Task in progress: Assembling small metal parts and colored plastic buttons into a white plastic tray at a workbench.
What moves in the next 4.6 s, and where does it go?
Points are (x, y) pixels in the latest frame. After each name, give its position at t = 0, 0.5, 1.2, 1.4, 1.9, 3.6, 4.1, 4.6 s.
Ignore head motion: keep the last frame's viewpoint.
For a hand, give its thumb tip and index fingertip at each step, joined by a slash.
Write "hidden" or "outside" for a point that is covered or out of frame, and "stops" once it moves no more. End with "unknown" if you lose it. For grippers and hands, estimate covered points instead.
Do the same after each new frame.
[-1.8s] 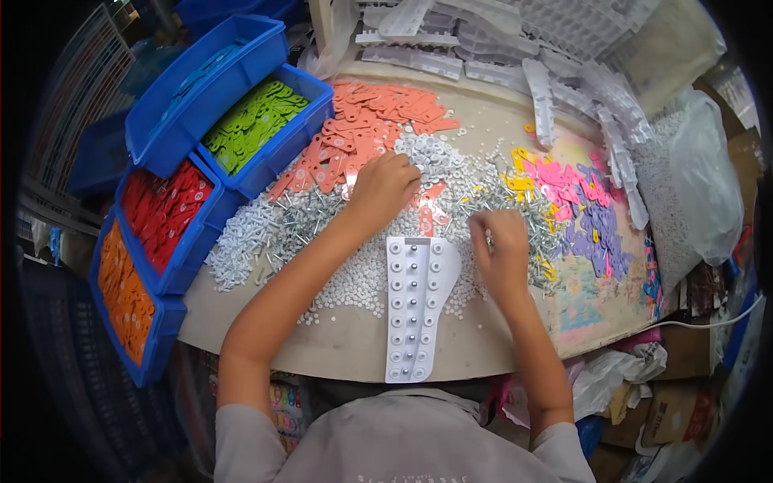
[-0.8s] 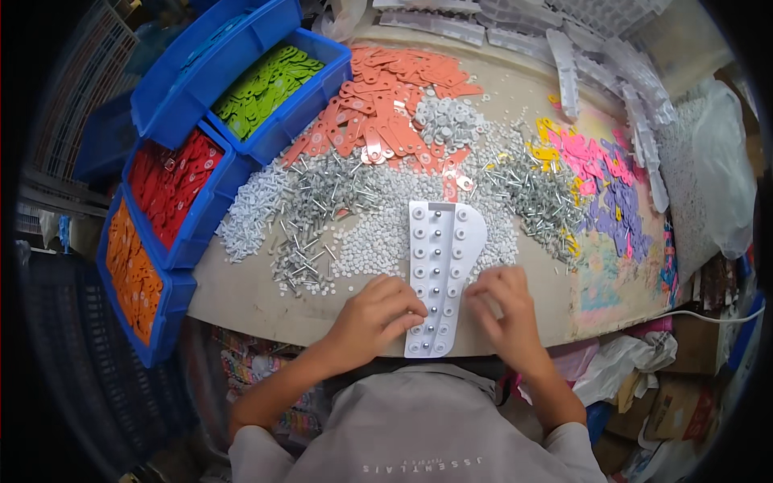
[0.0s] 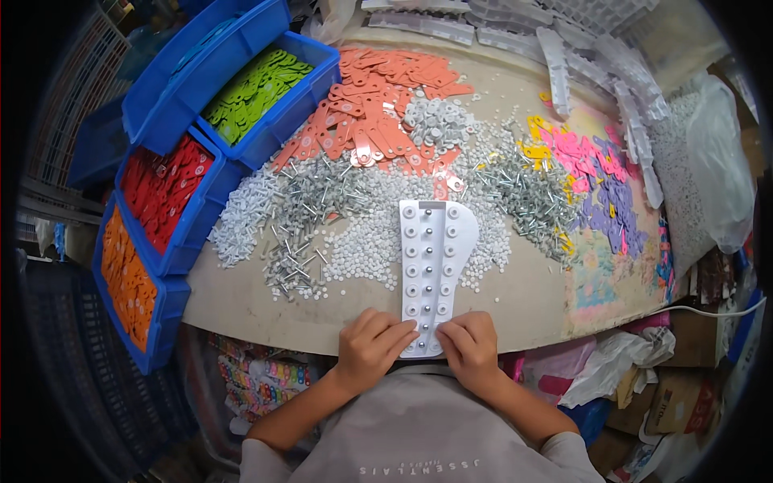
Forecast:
left hand: (410, 333)/(408, 327) (390, 318)/(389, 316) (387, 309)/(387, 304) (389, 306)/(388, 301) (385, 313)/(381, 302) (387, 340)/(380, 333) (157, 277)/(160, 293) (131, 287)/(138, 294)
right hand: (441, 334)/(444, 330) (467, 285)/(468, 280) (476, 100)/(477, 98) (463, 99)/(458, 95) (469, 161)/(471, 155) (460, 327)/(460, 324) (224, 180)/(218, 176) (215, 156)/(216, 155)

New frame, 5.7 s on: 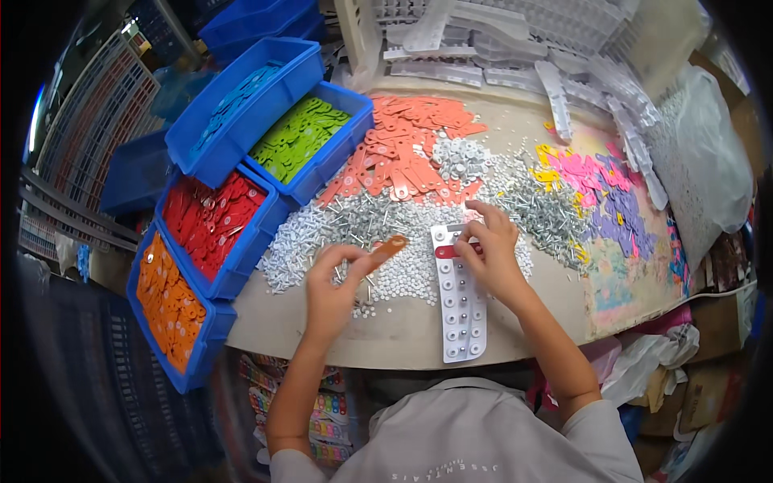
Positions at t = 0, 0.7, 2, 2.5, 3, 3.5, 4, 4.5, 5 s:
orange xylophone bar: (382, 254) (454, 232) stops
blue xylophone bar: hidden hidden hidden hidden (204, 78) (421, 235) (420, 260) (431, 271) (439, 265)
green xylophone bar: hidden hidden hidden (306, 132) (451, 194) (534, 242) (502, 271) (502, 278) (455, 284)
left hand: (363, 260)/(360, 262) (445, 235)/(436, 213) (242, 134)/(243, 128) (225, 104)/(221, 103) (207, 82)/(212, 80) (412, 252)/(406, 228) (419, 277)/(416, 267) (422, 273)/(431, 267) (421, 270)/(419, 266)
right hand: (459, 247)/(466, 243) (449, 249)/(476, 210) (311, 172)/(307, 165) (307, 124)/(306, 131) (463, 204)/(472, 204) (530, 265)/(536, 256) (504, 286)/(504, 272) (499, 286)/(503, 271) (459, 288)/(462, 280)

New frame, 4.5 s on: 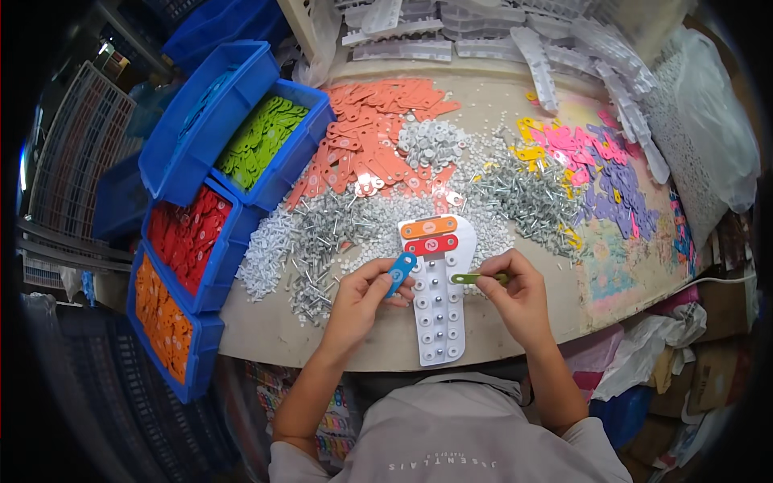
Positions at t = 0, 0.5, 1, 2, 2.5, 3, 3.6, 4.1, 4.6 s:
blue xylophone bar: (397, 274) (408, 266) (437, 261) stops
green xylophone bar: (476, 279) (427, 285) (438, 280) stops
salmon xylophone bar: hidden hidden hidden hidden (408, 276) (438, 298) stops
yellow xylophone bar: hidden hidden hidden hidden hidden hidden (532, 186) (441, 333) (438, 321)
left hand: (393, 274)/(405, 265) (394, 269)/(393, 265) (429, 265)/(423, 257) (320, 187)/(318, 179) (402, 284)/(399, 279) (429, 297)/(424, 292) (431, 297)/(425, 291) (441, 341)/(431, 342) (421, 322)/(410, 315)
right hand: (478, 283)/(482, 267) (437, 285)/(438, 277) (443, 281)/(463, 248) (530, 181)/(525, 173) (529, 156)/(530, 155) (531, 157)/(532, 157) (535, 190)/(531, 171) (459, 341)/(457, 327) (456, 320)/(460, 314)

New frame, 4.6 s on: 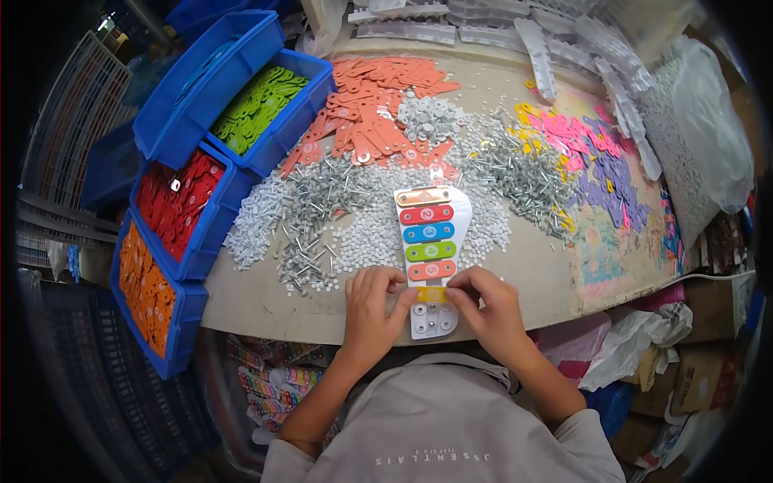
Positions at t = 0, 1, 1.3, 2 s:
pink xylophone bar: hidden (622, 217) (618, 216) (599, 236)
left hand: (413, 295)/(402, 288) (375, 292)/(372, 292) (368, 291)/(366, 292) (367, 293)/(365, 291)
right hand: (450, 293)/(453, 288) (620, 225)/(625, 221) (622, 224)/(625, 224) (607, 244)/(601, 239)

